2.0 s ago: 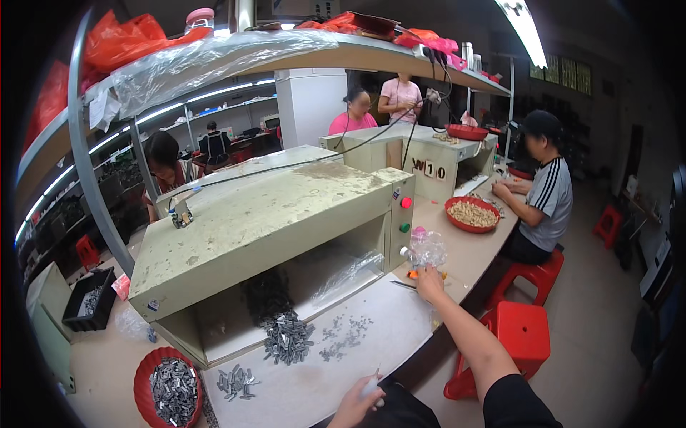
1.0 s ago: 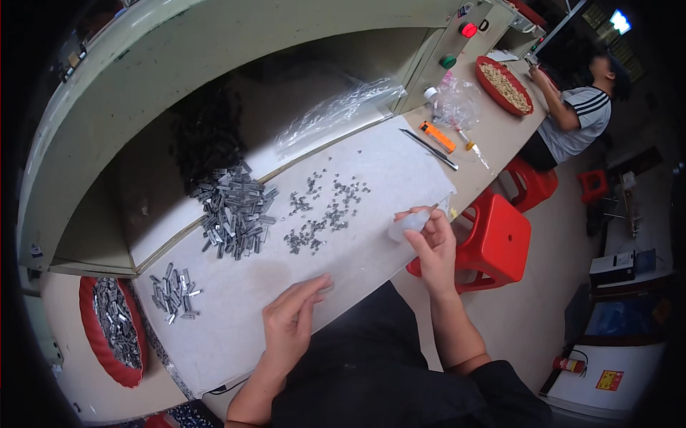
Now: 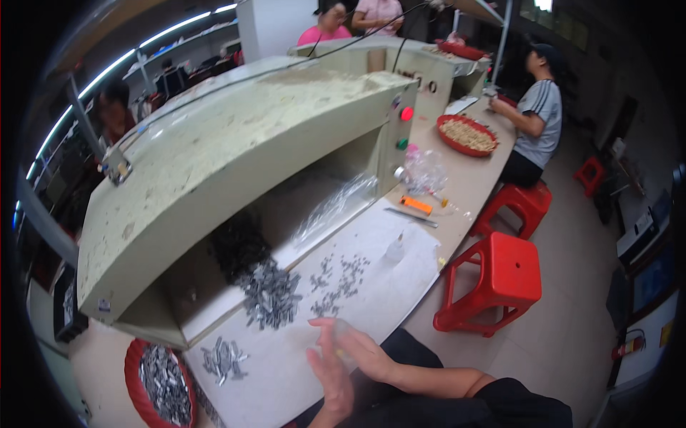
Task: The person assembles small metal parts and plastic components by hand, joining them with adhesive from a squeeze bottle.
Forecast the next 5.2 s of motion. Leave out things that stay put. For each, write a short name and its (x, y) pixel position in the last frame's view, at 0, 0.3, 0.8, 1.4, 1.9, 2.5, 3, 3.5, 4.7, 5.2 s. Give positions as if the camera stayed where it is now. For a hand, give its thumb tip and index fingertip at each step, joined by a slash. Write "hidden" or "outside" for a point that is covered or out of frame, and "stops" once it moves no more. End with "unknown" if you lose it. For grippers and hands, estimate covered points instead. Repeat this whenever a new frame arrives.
translucent glue squeeze bottle: (394, 251) (394, 251) (394, 251) (399, 251) (394, 264) (389, 265) (395, 268) (405, 261) (355, 314) (351, 322)
left hand: (316, 400)/(295, 337) (349, 417)/(306, 364) (329, 361)/(295, 315) (319, 341)/(308, 319) (314, 330)/(305, 309) (288, 327)/(283, 310) (287, 329)/(276, 309) (261, 320)/(257, 318) (321, 332)/(314, 329) (321, 336)/(316, 330)
right hand: (340, 342)/(323, 327) (328, 362)/(309, 342) (350, 342)/(336, 330) (395, 259)/(404, 241) (391, 274)/(389, 255) (383, 272)/(389, 259) (389, 275)/(393, 259) (402, 261)/(405, 245) (341, 322)/(346, 307) (330, 333)/(333, 320)

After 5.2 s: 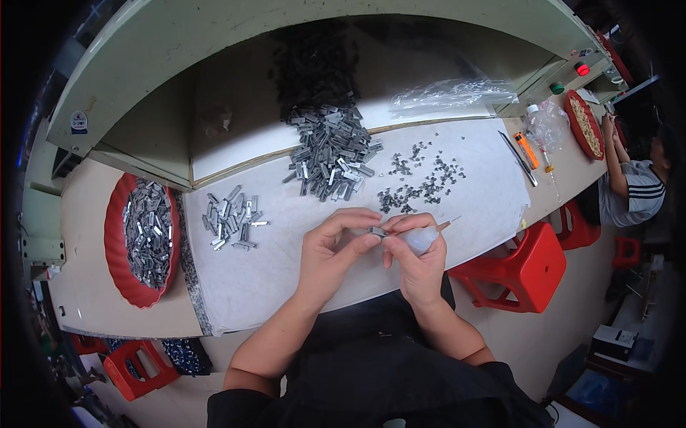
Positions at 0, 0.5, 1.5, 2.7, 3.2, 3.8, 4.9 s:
translucent glue squeeze bottle: (421, 239) (462, 246) (444, 268) (480, 210) (440, 206) (428, 201) (416, 243)
small rectangular metal piece: (377, 231) (370, 231) (375, 236) (367, 241) (371, 250) (374, 251) (375, 240)
left hand: (375, 238)/(373, 228) (370, 240)/(372, 226) (373, 243)/(376, 232) (364, 247)/(366, 234) (367, 255)/(372, 245) (372, 258)/(375, 247) (368, 248)/(372, 233)
right hand: (388, 240)/(400, 225) (443, 258)/(461, 232) (426, 283)/(456, 260) (464, 206)/(475, 193) (422, 203)/(425, 195) (418, 203)/(420, 191) (391, 248)/(392, 235)

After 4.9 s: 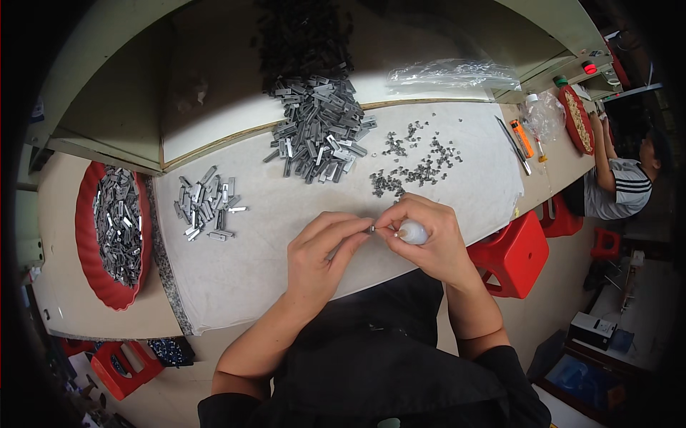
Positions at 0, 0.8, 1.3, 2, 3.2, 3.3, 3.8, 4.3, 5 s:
translucent glue squeeze bottle: (412, 232) (405, 236) (409, 236) (405, 234) (428, 230) (430, 232) (427, 244) (408, 245) (442, 266)
small rectangular metal piece: (369, 229) (371, 233) (364, 231) (366, 234) hidden hidden (244, 205) stops
small rectangular metal piece: hidden hidden hidden hidden (268, 153) (268, 154) (361, 224) (362, 227) (361, 231)
left hand: (358, 237)/(363, 220) (356, 238)/(368, 223) (355, 235)/(360, 224) (357, 242)/(362, 231) (265, 157)/(260, 145) (267, 154)/(260, 147) (359, 231)/(364, 215) (358, 236)/(361, 214) (356, 239)/(362, 226)
right hand: (384, 237)/(386, 223) (383, 243)/(385, 227) (376, 233)/(374, 227) (372, 234)/(372, 234) (398, 227)/(402, 216) (402, 228)/(408, 212) (418, 253)/(416, 219) (406, 254)/(404, 212) (420, 280)/(450, 256)

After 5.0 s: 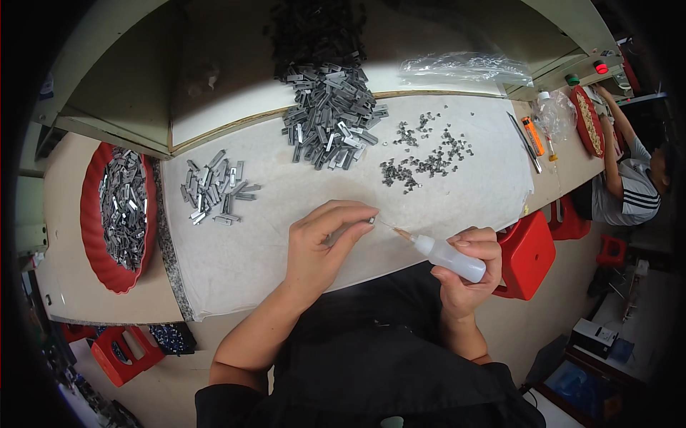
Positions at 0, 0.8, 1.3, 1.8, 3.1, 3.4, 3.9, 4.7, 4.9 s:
translucent glue squeeze bottle: (450, 258) (437, 260) (469, 210) (436, 182) (437, 180) (435, 172) (424, 168) (416, 219) (415, 220)
right hand: (427, 271)/(459, 247) (412, 275)/(443, 251) (448, 215)/(467, 195) (423, 180)/(426, 171) (421, 183)/(425, 172) (423, 174)/(427, 165) (415, 172)/(421, 162) (392, 222)/(391, 213) (393, 222)/(391, 213)

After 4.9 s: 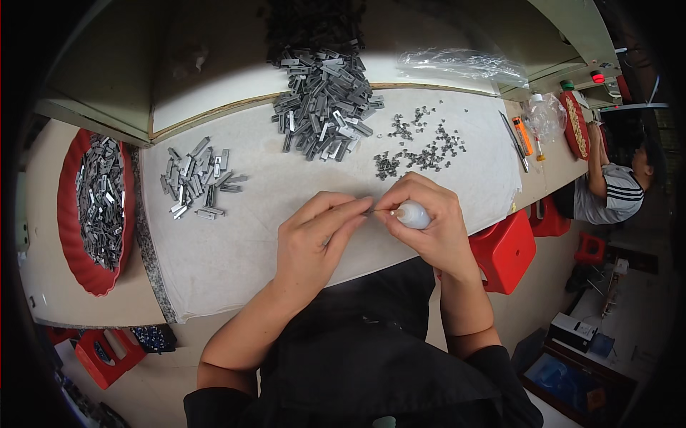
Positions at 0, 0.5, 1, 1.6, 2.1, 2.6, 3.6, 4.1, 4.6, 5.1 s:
translucent glue squeeze bottle: (412, 215) (406, 222) (413, 222) (395, 217) (424, 204) (429, 197) (441, 190) (424, 198) (437, 199) (431, 191)
small rectangular metal piece: (366, 212) (366, 216) (366, 221) (353, 213) (371, 202) (388, 191) (289, 181) (237, 177) hidden hidden
left hand: (357, 220)/(365, 201) (349, 221)/(363, 204) (355, 223)/(363, 211) (347, 221)/(354, 209) (379, 210)/(378, 198) (377, 204)/(380, 191) (285, 197)/(281, 191) (238, 189)/(233, 174) (272, 194)/(266, 177) (245, 189)/(234, 175)
right hand: (387, 217)/(387, 208) (380, 225)/(381, 207) (376, 221)/(377, 216) (363, 216)/(366, 212) (396, 194)/(397, 195) (398, 190)/(397, 191) (412, 184)/(414, 186) (399, 192)/(403, 191) (412, 193)/(413, 192) (406, 185)/(408, 187)

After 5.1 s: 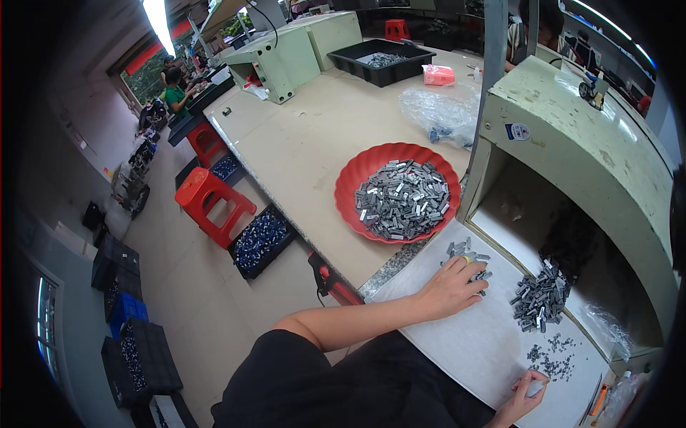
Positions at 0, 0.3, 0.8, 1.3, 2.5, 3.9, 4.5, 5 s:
translucent glue squeeze bottle: (534, 388) (531, 390) (529, 387) (529, 386) (531, 382) (518, 382) (489, 414) hidden
left hand: (476, 299)/(482, 288) (462, 312)/(475, 309) (476, 349)/(489, 342) (386, 204)/(381, 173) (230, 96)/(209, 93) (502, 339)/(518, 317) unknown
right hand: (527, 375)/(526, 377) (525, 377)/(524, 377) (522, 375)/(522, 375) (521, 374)/(522, 375) (522, 374)/(522, 376) (518, 368)/(521, 367) (478, 410)/(491, 385) (444, 420)/(470, 411)

